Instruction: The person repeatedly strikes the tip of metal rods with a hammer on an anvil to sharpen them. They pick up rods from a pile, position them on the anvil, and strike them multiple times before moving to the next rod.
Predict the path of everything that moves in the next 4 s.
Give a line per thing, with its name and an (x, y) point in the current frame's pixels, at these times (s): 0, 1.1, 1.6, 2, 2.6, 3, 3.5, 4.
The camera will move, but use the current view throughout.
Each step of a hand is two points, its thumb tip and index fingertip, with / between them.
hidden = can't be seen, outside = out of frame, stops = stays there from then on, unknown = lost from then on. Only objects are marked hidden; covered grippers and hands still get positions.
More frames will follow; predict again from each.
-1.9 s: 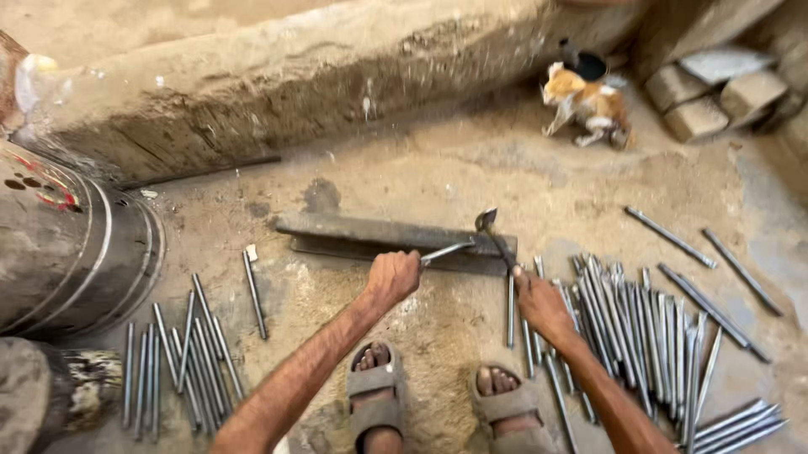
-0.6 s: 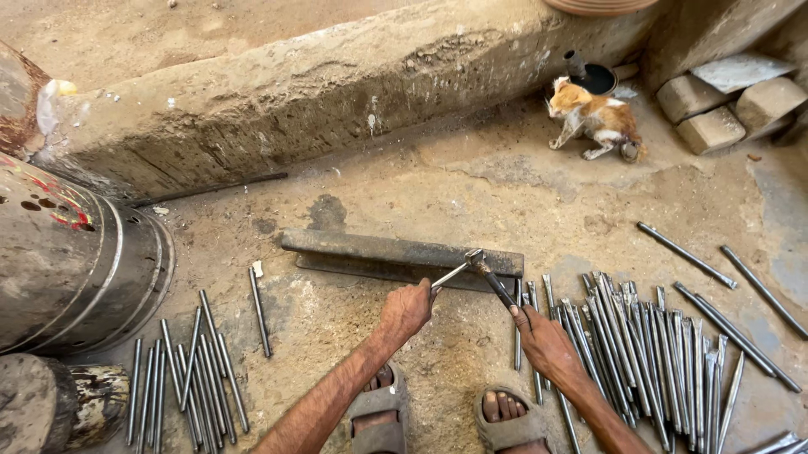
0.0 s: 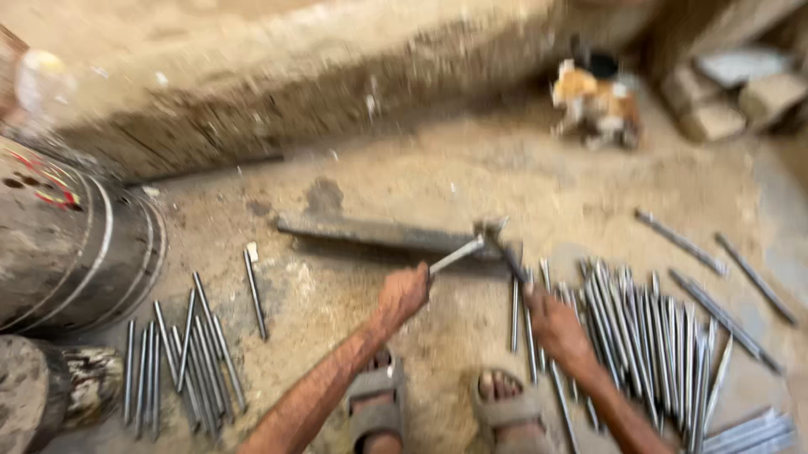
hammer: (508, 256) (511, 266) (533, 277) (514, 271) (527, 263) (527, 260) (507, 283) (484, 282)
steel rod: (451, 259) (463, 259) (459, 254) (464, 257) (458, 259) (463, 260) (474, 279) hidden
left hand: (429, 274)/(421, 274) (437, 279)/(424, 280) (442, 281)/(425, 270) (436, 280)/(425, 280) (437, 275)/(425, 275) (435, 280)/(424, 280) (445, 306)/(444, 317) (566, 368)/(553, 333)
right hand: (529, 289)/(525, 292) (526, 290)/(530, 304) (545, 306)/(538, 328) (527, 299)/(529, 299) (543, 292)/(545, 319) (547, 290)/(543, 311) (512, 317)/(509, 323) (494, 312)/(503, 312)

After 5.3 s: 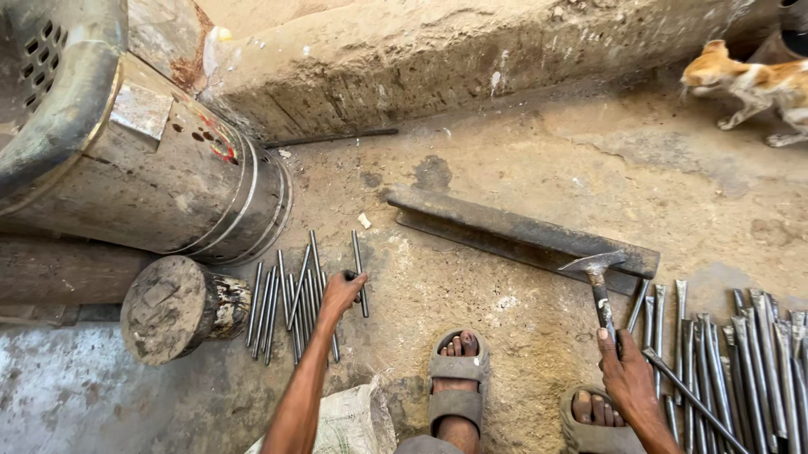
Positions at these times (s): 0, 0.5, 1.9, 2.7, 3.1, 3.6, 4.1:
hammer: (600, 296) (604, 301) (667, 309) (644, 273) (723, 275) (671, 257) (624, 274)
steel rod: (360, 274) (423, 272) (494, 286) (563, 262) (563, 263) (555, 258) (552, 258)
left hand: (369, 275)/(355, 283) (436, 282)/(435, 276) (459, 304)/(465, 313) (532, 270)/(516, 278) (529, 275)/(514, 284) (525, 265)/(511, 272) (531, 265)/(517, 270)
right hand: (603, 335)/(608, 341) (604, 336)/(627, 328) (668, 353)/(660, 357) (654, 309)/(659, 314) (679, 306)/(684, 295) (669, 305)/(674, 285) (641, 317)/(643, 328)

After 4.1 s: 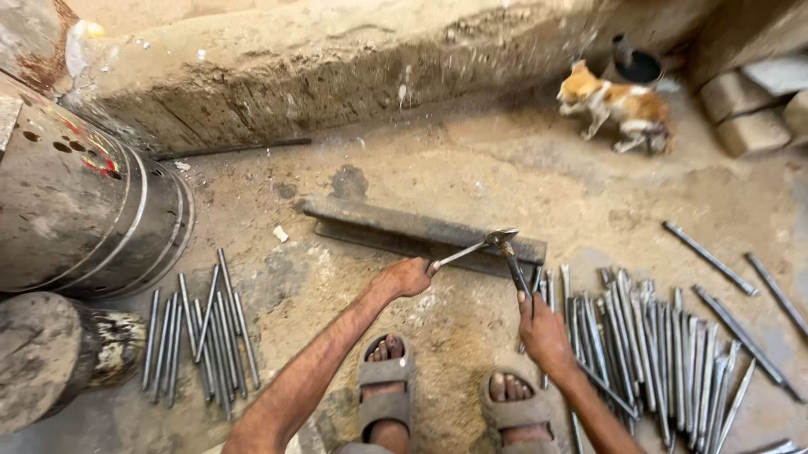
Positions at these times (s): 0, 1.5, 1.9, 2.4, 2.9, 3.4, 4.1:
hammer: (514, 267) (550, 232) (539, 248) (535, 248) (543, 257) (537, 271) (523, 265)
steel rod: (454, 257) (462, 252) (461, 252) (461, 254) (464, 247) (461, 273) (474, 247)
left hand: (439, 266)/(427, 272) (442, 264)/(426, 265) (437, 256)/(423, 262) (443, 259)/(427, 264) (444, 266)/(432, 270) (455, 279)/(444, 285) (450, 257)/(438, 253)
right hand: (528, 302)/(532, 312) (568, 279)/(561, 291) (544, 272)/(547, 279) (548, 296)/(543, 315) (552, 289)/(550, 304) (547, 303)/(544, 315) (536, 298)/(544, 293)

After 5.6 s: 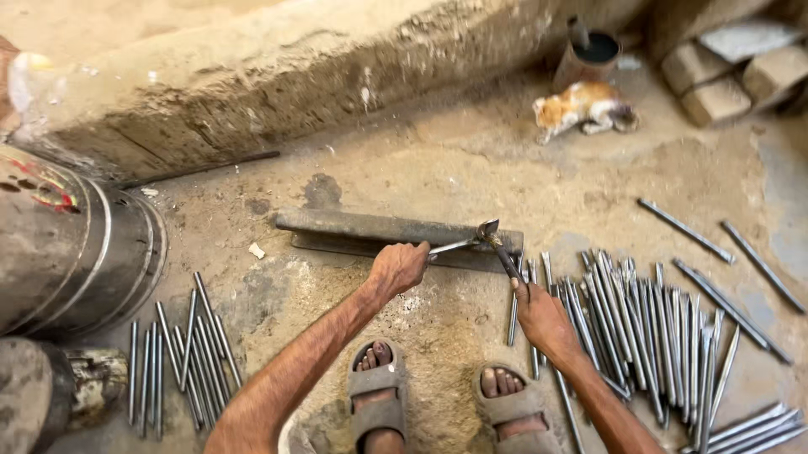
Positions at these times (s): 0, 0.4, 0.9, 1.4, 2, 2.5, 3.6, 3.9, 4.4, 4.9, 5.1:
hammer: (502, 256) (503, 257) (508, 261) (519, 233) (525, 235) (514, 251) (511, 257) (512, 256) (514, 260) (522, 257) (525, 258)
steel rod: (447, 247) (442, 290) (450, 255) (450, 252) (451, 252) (451, 260) (449, 332) (451, 333) (458, 288) (458, 251) (461, 251)
left hand: (425, 249)/(416, 248) (431, 294)/(425, 298) (433, 274)/(422, 281) (433, 262)/(420, 263) (434, 261)/(423, 264) (438, 275)/(426, 280) (446, 330)/(442, 332) (451, 333)/(446, 334) (450, 303)/(447, 308) (445, 270)/(435, 273) (448, 266)/(437, 268)
right hand: (512, 273)/(520, 290) (514, 284)/(518, 299) (522, 290)/(522, 304) (542, 276)/(536, 287) (534, 278)/(535, 293) (527, 276)/(535, 298) (521, 284)/(524, 299) (521, 283)/(525, 301) (520, 288)/(524, 305) (533, 282)/(537, 291) (541, 289)/(541, 310)

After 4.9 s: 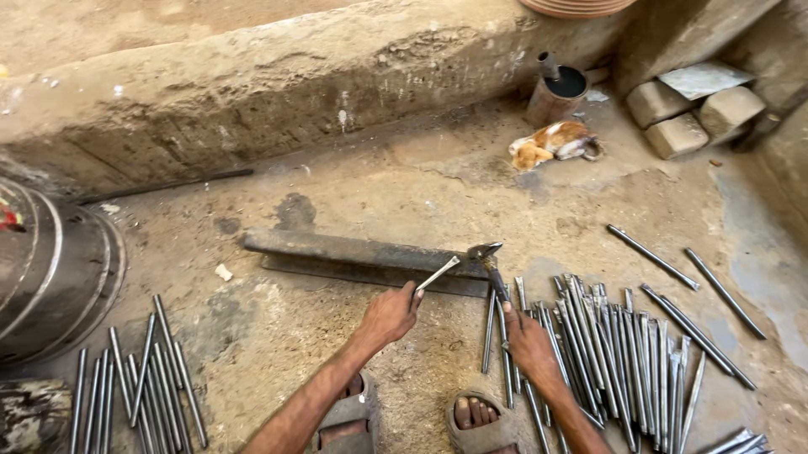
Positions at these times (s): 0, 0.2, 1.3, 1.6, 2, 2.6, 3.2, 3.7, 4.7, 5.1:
hammer: (497, 282) (499, 283) (488, 280) (483, 283) (503, 295) (499, 279) (474, 300) (485, 290) (505, 293) (500, 286)
steel rod: (433, 276) (436, 276) (437, 275) (435, 275) (431, 279) (431, 279) (435, 276) (434, 276) (421, 308) (433, 275)
left hand: (419, 295)/(409, 298) (422, 291)/(410, 293) (422, 290)/(410, 293) (421, 290)/(410, 292) (422, 295)/(410, 286) (420, 292)/(408, 295) (423, 290)/(413, 294) (424, 291)/(412, 299) (423, 309)/(422, 335) (426, 289)/(419, 303)
right hand: (507, 308)/(512, 317) (515, 315)/(515, 337) (504, 318)/(508, 322) (498, 316)/(502, 337) (516, 324)/(512, 352) (513, 314)/(513, 334) (492, 325)/(494, 337) (494, 323)/(498, 339) (517, 327)/(524, 327) (517, 319)/(523, 319)

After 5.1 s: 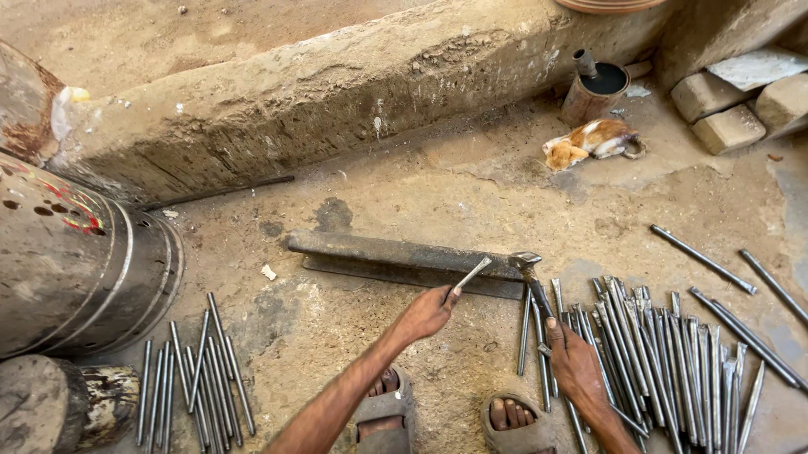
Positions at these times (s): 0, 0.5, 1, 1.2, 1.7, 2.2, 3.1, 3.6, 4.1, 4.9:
hammer: (537, 290) (508, 280) (521, 279) (538, 288) (524, 294) (541, 312) (566, 368) (520, 375) (537, 367) (553, 360)
steel rod: (467, 279) (463, 270) (466, 269) (455, 297) (458, 311) (458, 318) hidden hidden hidden hidden
steel rod: (241, 385) (241, 385) (241, 385) (241, 385) (241, 385) (241, 385) (241, 385) (236, 379) (284, 353) (458, 307)
left hand: (460, 293)/(453, 307) (456, 278)/(443, 286) (456, 282)/(447, 286) (452, 296)/(455, 319) (453, 316)/(446, 343) (458, 321)/(461, 341) (258, 364)/(239, 367) (244, 386)/(228, 398) (279, 367)/(284, 361) (433, 329)/(443, 321)
right hand: (555, 324)/(561, 325) (528, 306)/(528, 319) (539, 314)/(541, 336) (556, 328)/(563, 328) (541, 331)/(540, 332) (558, 346)/(557, 376) (583, 402)/(575, 422) (545, 412)/(546, 408) (560, 401)/(558, 422) (574, 393)/(573, 397)

